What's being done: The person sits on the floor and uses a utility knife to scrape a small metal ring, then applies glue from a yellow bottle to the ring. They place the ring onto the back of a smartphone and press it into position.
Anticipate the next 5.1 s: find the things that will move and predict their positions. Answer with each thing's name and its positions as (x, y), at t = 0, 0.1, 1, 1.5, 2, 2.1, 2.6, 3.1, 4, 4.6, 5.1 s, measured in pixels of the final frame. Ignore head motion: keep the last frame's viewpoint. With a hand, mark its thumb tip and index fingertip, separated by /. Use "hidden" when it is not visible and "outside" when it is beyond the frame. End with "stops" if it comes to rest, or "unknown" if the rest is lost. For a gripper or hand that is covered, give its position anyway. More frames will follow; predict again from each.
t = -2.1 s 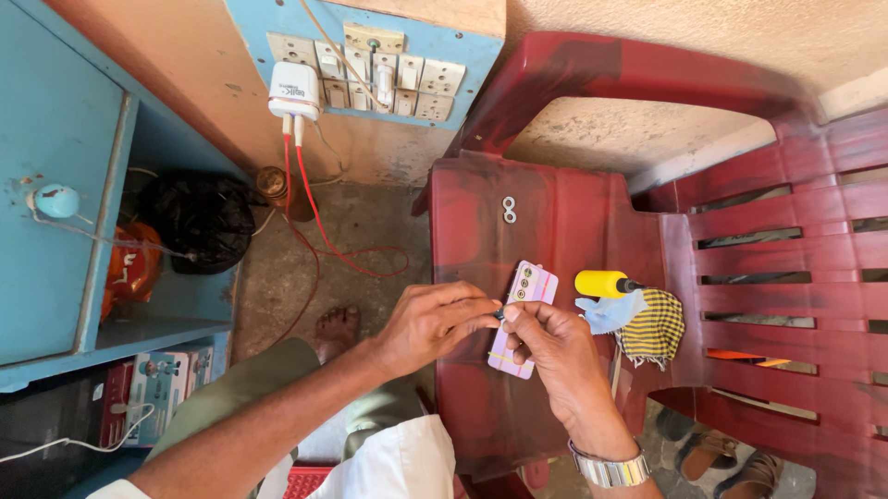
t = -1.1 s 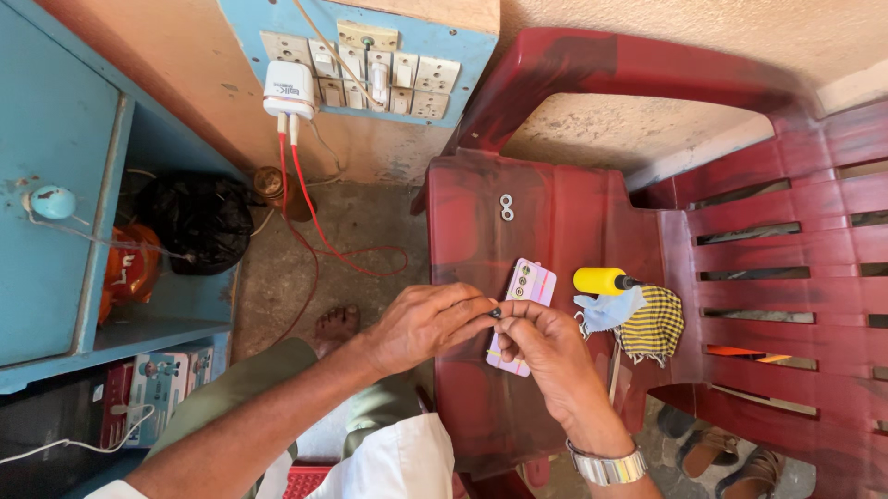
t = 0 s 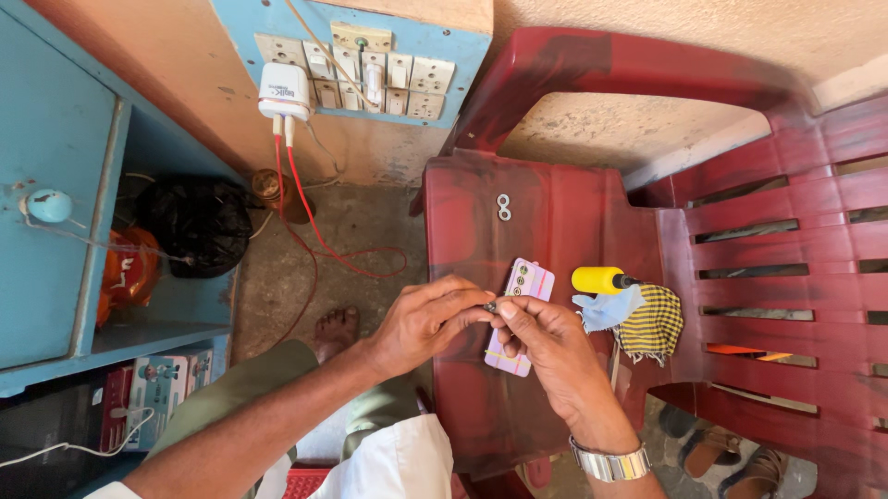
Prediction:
right hand: (506, 308)/(492, 317) (498, 311)/(489, 319) (504, 311)/(490, 309) (495, 318)/(489, 313) (511, 299)/(502, 317) (510, 306)/(496, 311) (500, 310)/(486, 306) (497, 316)/(484, 311) (494, 317)/(482, 313) (499, 314)/(482, 306) (499, 312)/(481, 302)

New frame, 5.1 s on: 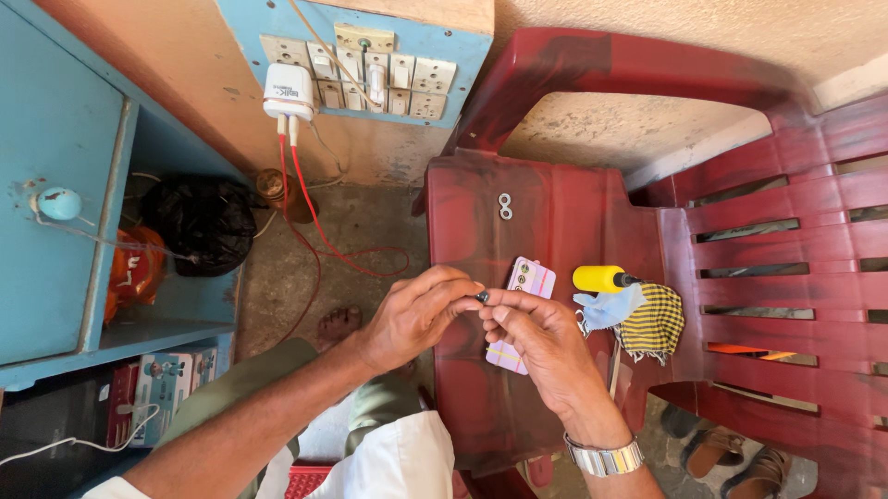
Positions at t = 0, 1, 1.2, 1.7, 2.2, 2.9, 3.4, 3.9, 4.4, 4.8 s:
left hand: (475, 306)/(475, 286) (472, 286)/(488, 298) (472, 289)/(484, 301) (473, 294)/(482, 303) (441, 262)/(459, 285) (457, 269)/(463, 287) (475, 295)/(486, 301) (472, 295)/(483, 306) (465, 280)/(475, 287) (474, 296)/(483, 302)
right hand: (501, 310)/(484, 301) (503, 299)/(501, 281) (500, 302)/(499, 282) (487, 307)/(494, 283) (491, 304)/(503, 286) (494, 302)/(504, 281) (483, 311)/(490, 289) (483, 313)/(488, 291) (490, 305)/(502, 287) (485, 307)/(488, 289)

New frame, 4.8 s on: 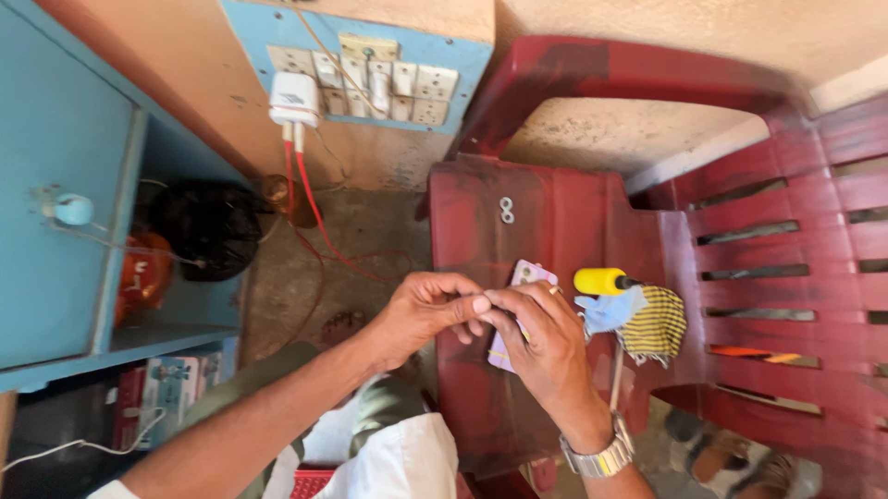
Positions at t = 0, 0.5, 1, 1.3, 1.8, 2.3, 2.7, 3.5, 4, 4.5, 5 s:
left hand: (480, 303)/(489, 309) (468, 301)/(477, 303) (469, 463)/(476, 456) outside outside outside outside outside outside outside outside
right hand: (491, 313)/(494, 295) (483, 315)/(484, 296) outside/(491, 476) outside outside outside outside outside outside outside outside

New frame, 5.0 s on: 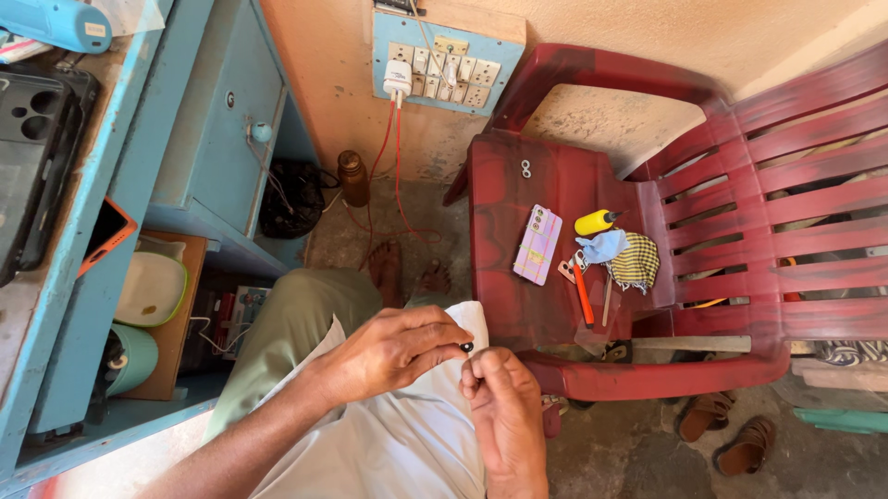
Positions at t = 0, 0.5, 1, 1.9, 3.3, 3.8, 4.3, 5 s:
small black camera lens ring: (466, 347) (467, 325) (467, 318) hidden hidden hidden hidden hidden
lilac smartphone with rubber bands: (537, 245) (537, 245) (537, 245) (537, 245) (537, 245) (536, 253) (519, 246) (439, 304)
left hand: (459, 358)/(466, 339) (461, 340)/(468, 315) (458, 333)/(472, 308) (458, 353)/(470, 330) (490, 306)/(491, 277) (545, 276)/(518, 225) (522, 258)/(520, 242) (424, 284)/(447, 286)
right hand: (492, 362)/(485, 370) (498, 370)/(488, 369) (499, 350)/(481, 332) (473, 339)/(461, 335) (547, 329)/(542, 329) (580, 312)/(576, 314) (572, 306)/(568, 308) (520, 295)/(518, 297)

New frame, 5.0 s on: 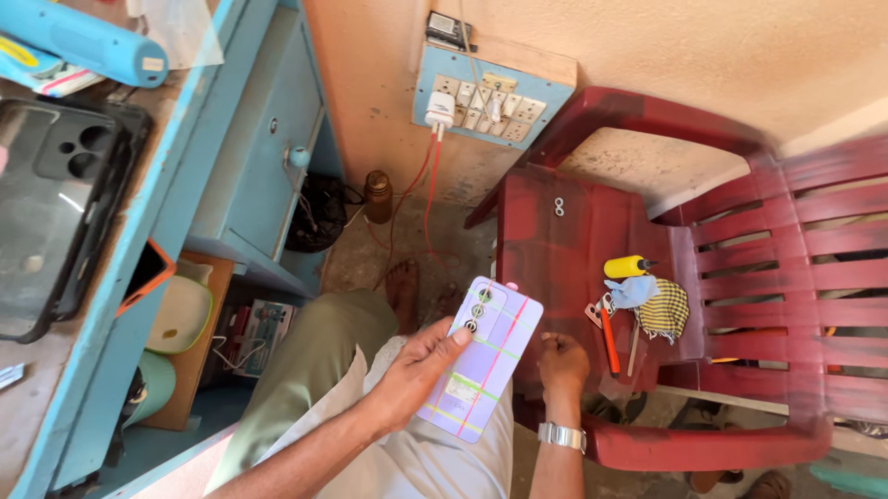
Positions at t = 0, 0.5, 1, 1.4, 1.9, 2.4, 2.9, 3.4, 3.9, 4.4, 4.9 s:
lilac smartphone with rubber bands: (480, 359) (462, 366) (462, 369) (461, 375) (461, 383) (460, 389) (460, 391) (462, 394) (462, 401) (463, 399) (451, 380)
left hand: (465, 336)/(486, 337) (452, 347)/(468, 349) (446, 340)/(465, 348) (446, 348)/(459, 357) (468, 378)/(463, 353) (460, 370)/(468, 353) (461, 370)/(469, 356) (462, 378)/(472, 361) (461, 380)/(476, 366) (462, 383)/(472, 366) (445, 355)/(450, 355)
right hand: (547, 337)/(544, 337) (546, 339)/(549, 343) (557, 341)/(556, 343) (550, 351)/(550, 341) (479, 357)/(506, 334) (479, 344)/(492, 319) (479, 347)/(492, 323) stops

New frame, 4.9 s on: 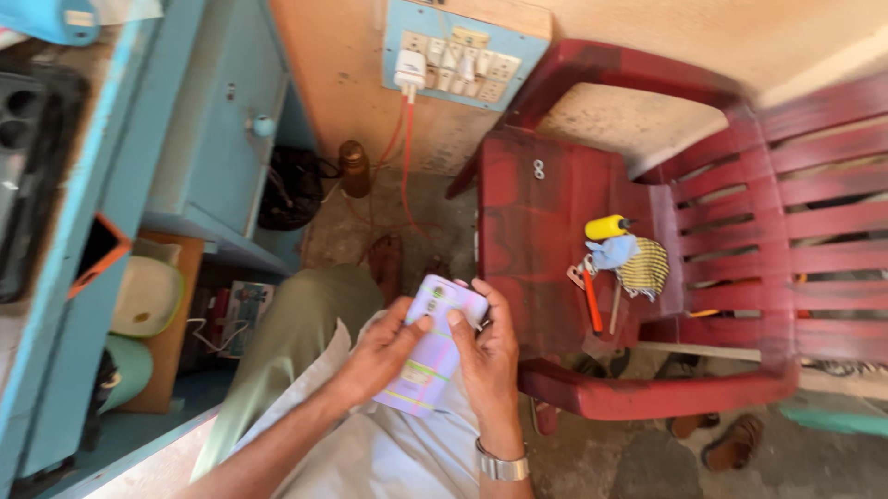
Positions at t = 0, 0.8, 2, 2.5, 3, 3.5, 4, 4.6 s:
lilac smartphone with rubber bands: (430, 345) (394, 329) (391, 276) (381, 283) (381, 315) (426, 339) (471, 303) (521, 241)
red and black glue tube: hidden hidden outside outside (373, 330) (448, 377) (515, 392) (580, 421)
left hand: (424, 322)/(430, 321) (385, 305)/(393, 304) (366, 280)/(365, 253) (367, 290)/(363, 253) (378, 316)/(374, 274) (426, 331)/(440, 336) (478, 296)/(489, 278) (528, 238)/(527, 208)
right hand: (456, 317)/(472, 290) (527, 320)/(525, 317) outside outside (421, 340)/(395, 325) (468, 411)/(453, 388) (494, 410)/(508, 386) (552, 447)/(568, 428)

